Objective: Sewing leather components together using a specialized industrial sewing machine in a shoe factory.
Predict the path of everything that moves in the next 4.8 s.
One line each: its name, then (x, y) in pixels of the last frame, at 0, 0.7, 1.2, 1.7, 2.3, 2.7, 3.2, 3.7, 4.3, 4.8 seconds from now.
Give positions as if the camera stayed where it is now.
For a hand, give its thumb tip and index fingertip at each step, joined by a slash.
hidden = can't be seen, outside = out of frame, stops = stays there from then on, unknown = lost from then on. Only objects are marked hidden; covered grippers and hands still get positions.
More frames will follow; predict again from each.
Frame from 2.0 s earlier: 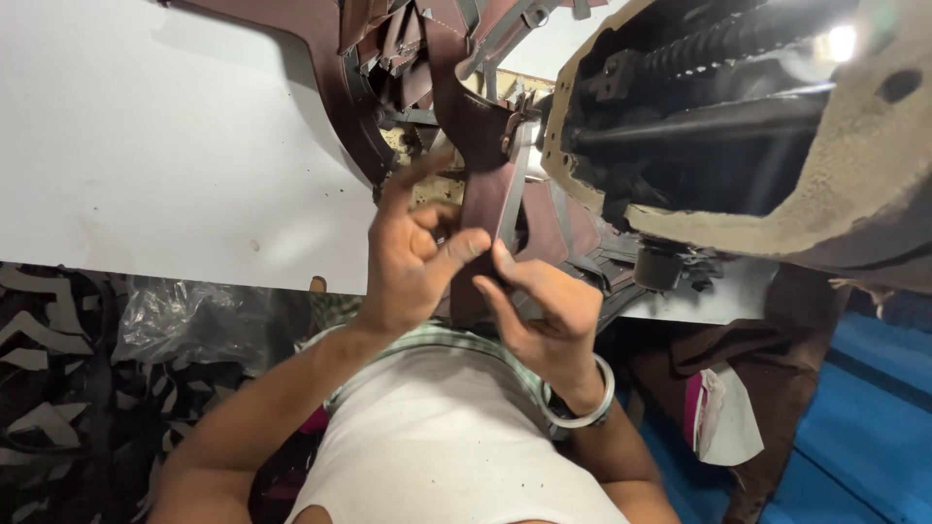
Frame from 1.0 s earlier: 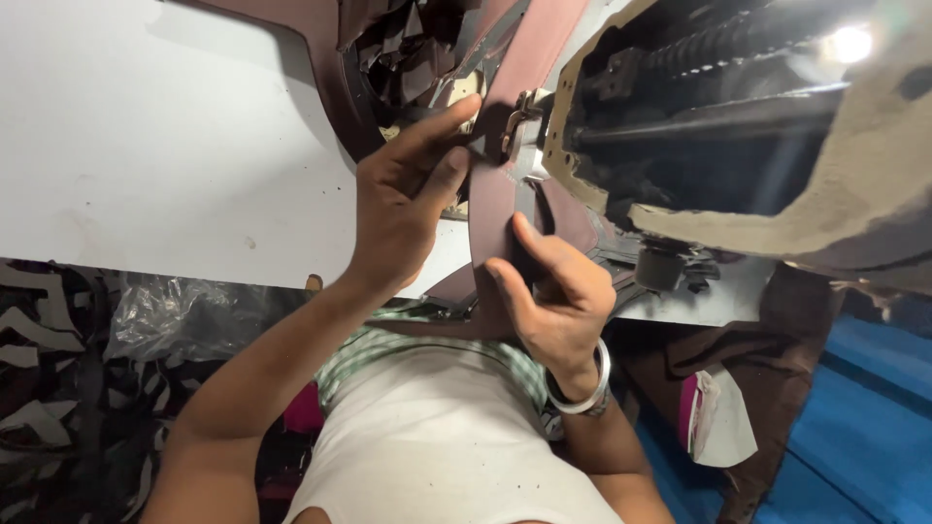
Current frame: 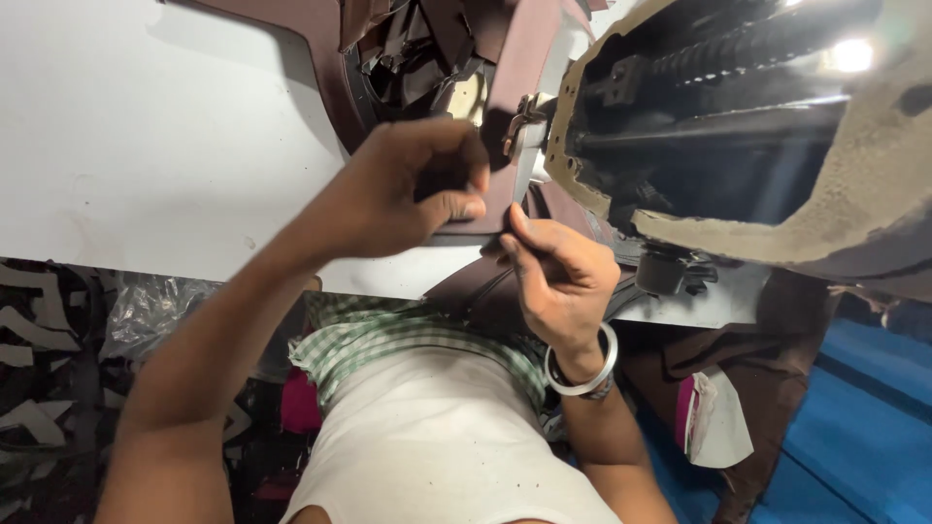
curved maroon leather piece: (495, 211) (496, 135) (495, 116) (531, 54) (553, 43) (553, 43) hidden hidden hidden hidden
curved maroon leather piece: hidden hidden (539, 238) (539, 238) (502, 279) (495, 274) (480, 258) (494, 191) (491, 137) (492, 112)
left hand: (482, 205)/(474, 186) (492, 157)/(485, 131) (481, 264)/(461, 187) (481, 224)/(471, 153) (484, 263)/(464, 240) (480, 212)/(480, 178) (484, 218)/(481, 198) (487, 175)/(481, 150) (482, 160)/(476, 132) (475, 263)/(463, 191)
right hand: (512, 238)/(510, 216) (551, 219)/(543, 166) (499, 277)/(511, 266) (572, 205)/(593, 192) (481, 291)/(529, 244) (495, 280)/(519, 232) (484, 284)/(499, 254) (512, 224)/(514, 200) (504, 222)/(520, 174) (524, 232)/(564, 206)

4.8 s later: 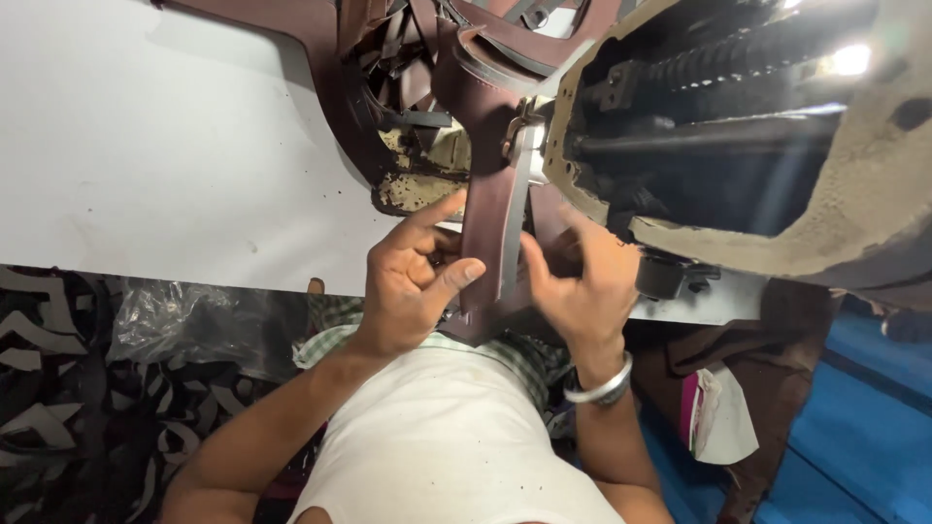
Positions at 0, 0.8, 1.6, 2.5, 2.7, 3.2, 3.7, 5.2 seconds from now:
curved maroon leather piece: (491, 116) (548, 38) hidden hidden hidden hidden hidden hidden
curved maroon leather piece: hidden (496, 279) (483, 256) (492, 138) (487, 131) (502, 100) (527, 54) (521, 66)
curved maroon leather piece: hidden hidden hidden hidden hidden hidden (528, 251) (499, 297)
left hand: (475, 267)/(463, 195) (466, 166)/(473, 111) (481, 233)/(478, 135) (482, 149)/(490, 127) (484, 173)/(481, 144) (481, 273)/(463, 197) (478, 206)/(475, 138) (478, 244)/(476, 213)
right hand: (525, 235)/(564, 209) (497, 273)/(522, 232) (494, 277)/(504, 250) (563, 225)/(534, 161) (494, 239)/(524, 173) (536, 217)/(552, 192) (547, 208)/(569, 184) (499, 293)/(526, 241)

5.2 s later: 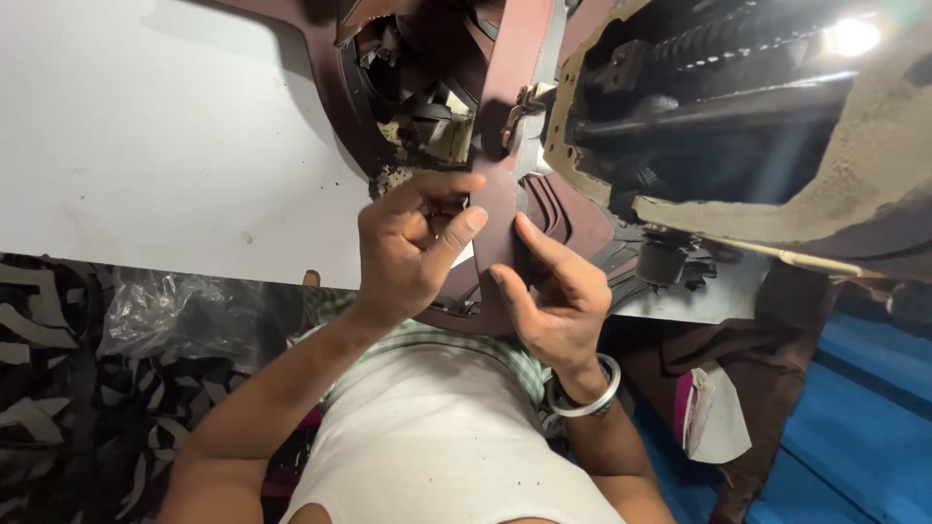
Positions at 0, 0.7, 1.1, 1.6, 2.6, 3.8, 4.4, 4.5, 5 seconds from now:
curved maroon leather piece: (497, 277) (475, 261) (489, 219) (494, 136) (497, 82) (526, 10) hidden hidden hidden
curved maroon leather piece: hidden hidden hidden hidden hidden (468, 251) (491, 195) (494, 178) (496, 126)
left hand: (475, 218)/(474, 187) (472, 198)/(473, 180) (477, 204)/(470, 192) (497, 112)/(500, 95) (473, 260)/(460, 185) (489, 159)/(473, 96) (481, 183)/(481, 159) (489, 162)/(484, 135) (490, 128)/(496, 103)
right hand: (496, 271)/(524, 219) (475, 267)/(500, 224) (505, 234)/(502, 212) (547, 188)/(532, 151) (535, 184)/(556, 163) (469, 263)/(492, 225) (509, 221)/(509, 198) (517, 207)/(518, 183) (577, 204)/(534, 139)

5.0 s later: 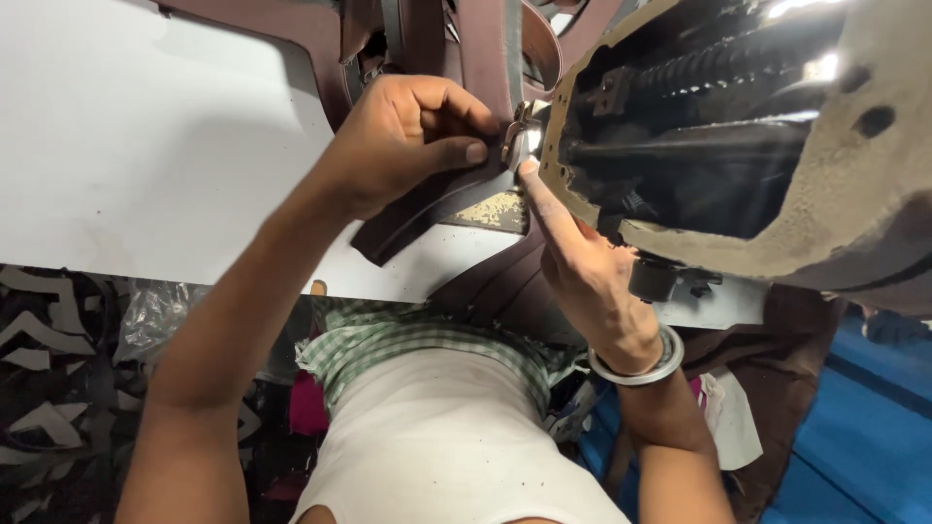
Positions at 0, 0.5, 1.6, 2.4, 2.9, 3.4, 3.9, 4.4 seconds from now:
curved maroon leather piece: (491, 150) (479, 151) (526, 54) (527, 37) hidden hidden hidden hidden
curved maroon leather piece: hidden hidden (500, 291) (459, 273) (473, 208) (479, 147) (474, 149) (503, 84)
left hand: (484, 153)/(490, 129) (472, 190)/(463, 168) (477, 192)/(472, 119) (467, 242)/(457, 236) (475, 188)/(466, 166) (475, 152)/(466, 135) (475, 245)/(451, 171) (465, 245)/(457, 176)
right hand: (571, 224)/(527, 163) (465, 251)/(497, 203) (500, 311)/(533, 265) (477, 292)/(490, 259) (506, 233)/(499, 211) (552, 219)/(521, 165) (476, 295)/(490, 274) (532, 217)/(562, 183)

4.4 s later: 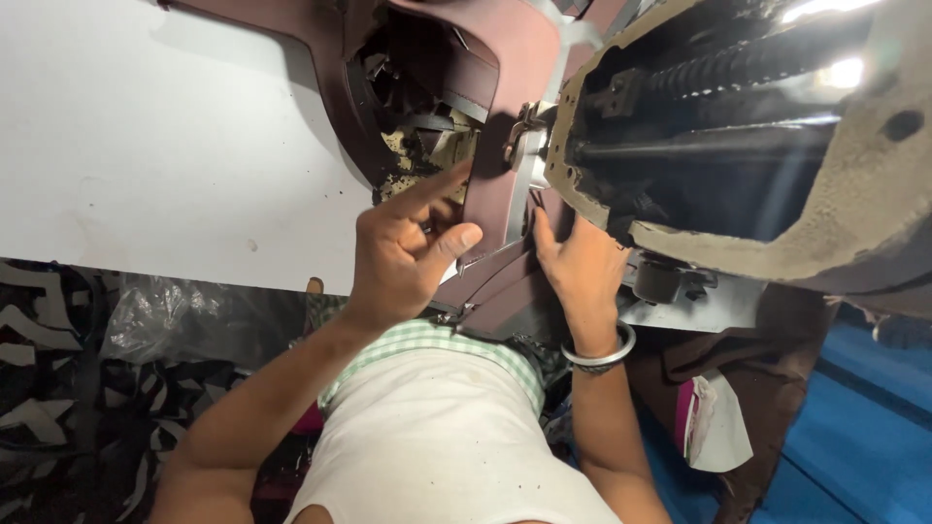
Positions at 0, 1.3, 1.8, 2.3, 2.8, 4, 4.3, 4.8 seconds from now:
curved maroon leather piece: (521, 65) (543, 38) (543, 38) hidden hidden hidden hidden hidden
curved maroon leather piece: (527, 255) (493, 284) (477, 259) (493, 200) (499, 141) (511, 88) (531, 53) (508, 51)
left hand: (474, 234)/(468, 163) (477, 232)/(478, 193) (479, 210)/(481, 186) (483, 184)/(485, 155) (492, 142)/(499, 112) (472, 243)/(469, 175) (482, 182)/(485, 105) (492, 81)/(523, 48)
right hand: (538, 209)/(569, 175) (495, 278)/(518, 232) (479, 282)/(500, 242) (515, 232)/(510, 207) (567, 228)/(534, 161) (495, 292)/(503, 267) (505, 283)/(505, 259) (515, 286)/(520, 262)

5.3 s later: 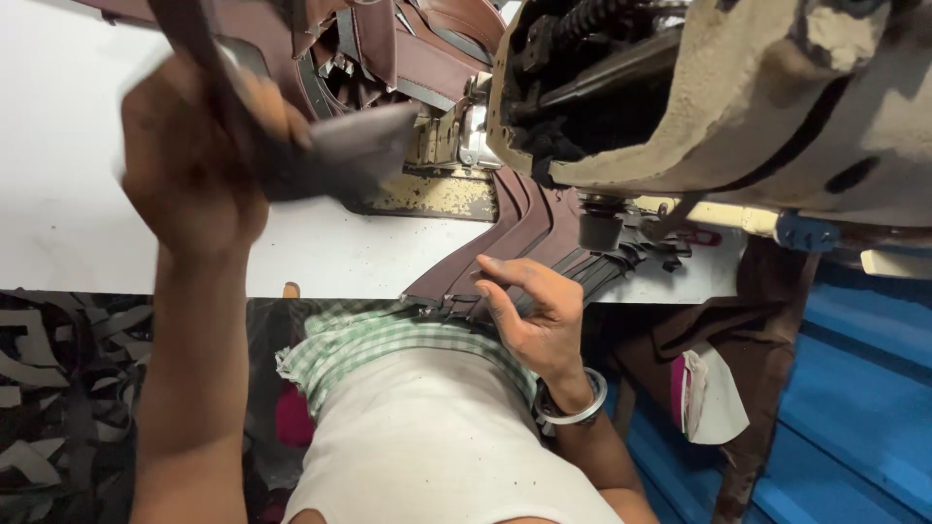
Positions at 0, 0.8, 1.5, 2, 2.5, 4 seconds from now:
curved maroon leather piece: hidden (427, 166) (445, 213) (425, 155) (417, 135) (411, 136)
curved maroon leather piece: (277, 160) (459, 250) hidden hidden hidden (497, 233)
short dark grey strip: hidden (509, 242) (523, 220) (501, 236) (480, 250) hidden
left hand: (165, 82)/(241, 127) (404, 202)/(412, 202) (438, 226)/(438, 223) (432, 165)/(424, 157) (432, 145)/(396, 156) (424, 157)/(421, 140)
right hand: (480, 284)/(482, 261) (437, 325)/(444, 320) (511, 227)/(484, 222) (492, 204)/(472, 197) (531, 240)/(525, 228) (899, 304)/(896, 293)

